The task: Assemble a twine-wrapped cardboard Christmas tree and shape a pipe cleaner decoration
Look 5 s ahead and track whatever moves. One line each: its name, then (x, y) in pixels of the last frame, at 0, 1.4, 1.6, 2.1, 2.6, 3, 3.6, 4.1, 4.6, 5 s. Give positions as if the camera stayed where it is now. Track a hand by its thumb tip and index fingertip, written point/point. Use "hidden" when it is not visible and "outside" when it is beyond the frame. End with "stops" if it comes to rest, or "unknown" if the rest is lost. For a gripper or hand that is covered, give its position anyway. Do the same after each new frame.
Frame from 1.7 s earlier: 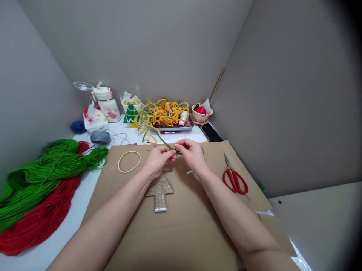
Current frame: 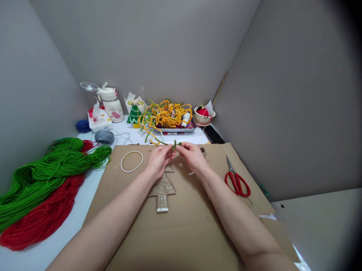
right hand: (177, 147)/(180, 152) (179, 145)/(182, 151) (178, 146)/(181, 151) (177, 147)/(180, 154) (178, 146)/(180, 152) (177, 148)/(176, 152) (176, 148)/(177, 152) (176, 149)/(177, 154) (177, 149)/(179, 147) (178, 148)/(181, 142)

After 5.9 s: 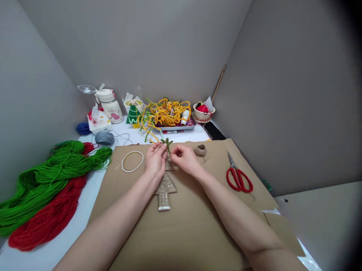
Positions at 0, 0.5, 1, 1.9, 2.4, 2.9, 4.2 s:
green pipe cleaner: (167, 143) (170, 144) (169, 143) (172, 142) (174, 143) (175, 145) (171, 142)
left hand: (166, 146)/(160, 144) (169, 144)/(162, 142) (168, 144)/(161, 143) (170, 145)/(163, 142) (171, 145)/(166, 142) (174, 147)/(171, 144) (173, 145)/(171, 144)
right hand: (173, 155)/(172, 156) (178, 144)/(176, 144) (174, 153)/(169, 151) (173, 147)/(175, 146) (174, 147)/(177, 148) (176, 149)/(179, 150) (176, 148)/(174, 149)

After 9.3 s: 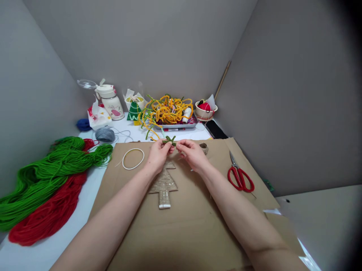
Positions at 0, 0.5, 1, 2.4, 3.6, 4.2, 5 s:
left hand: (173, 142)/(172, 144) (173, 143)/(171, 143) (175, 145)/(174, 146) (175, 144)/(174, 146) (175, 147)/(175, 148) stops
right hand: (177, 145)/(177, 146) (177, 147)/(176, 144) (180, 147)/(179, 148) (179, 148)/(174, 148) (179, 148)/(180, 152) stops

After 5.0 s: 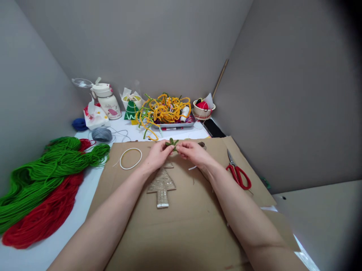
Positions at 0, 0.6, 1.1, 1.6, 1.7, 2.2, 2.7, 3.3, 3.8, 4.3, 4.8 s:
right hand: (177, 148)/(178, 152) (175, 147)/(172, 147) (176, 146)/(174, 149) (179, 141)/(175, 138) (178, 143)/(175, 141) (177, 147)/(178, 151) (177, 143)/(174, 145) (175, 148)/(176, 152) (175, 149)/(173, 148) stops

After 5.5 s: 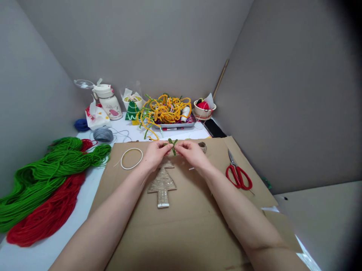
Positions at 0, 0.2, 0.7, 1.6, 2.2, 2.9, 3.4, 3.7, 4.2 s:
right hand: (176, 146)/(177, 153) (174, 148)/(173, 149) (174, 147)/(176, 150) (173, 148)/(174, 149) (173, 148)/(173, 153) (173, 148)/(172, 139) (176, 145)/(178, 143) (178, 144)/(178, 145) (177, 145)/(180, 149)

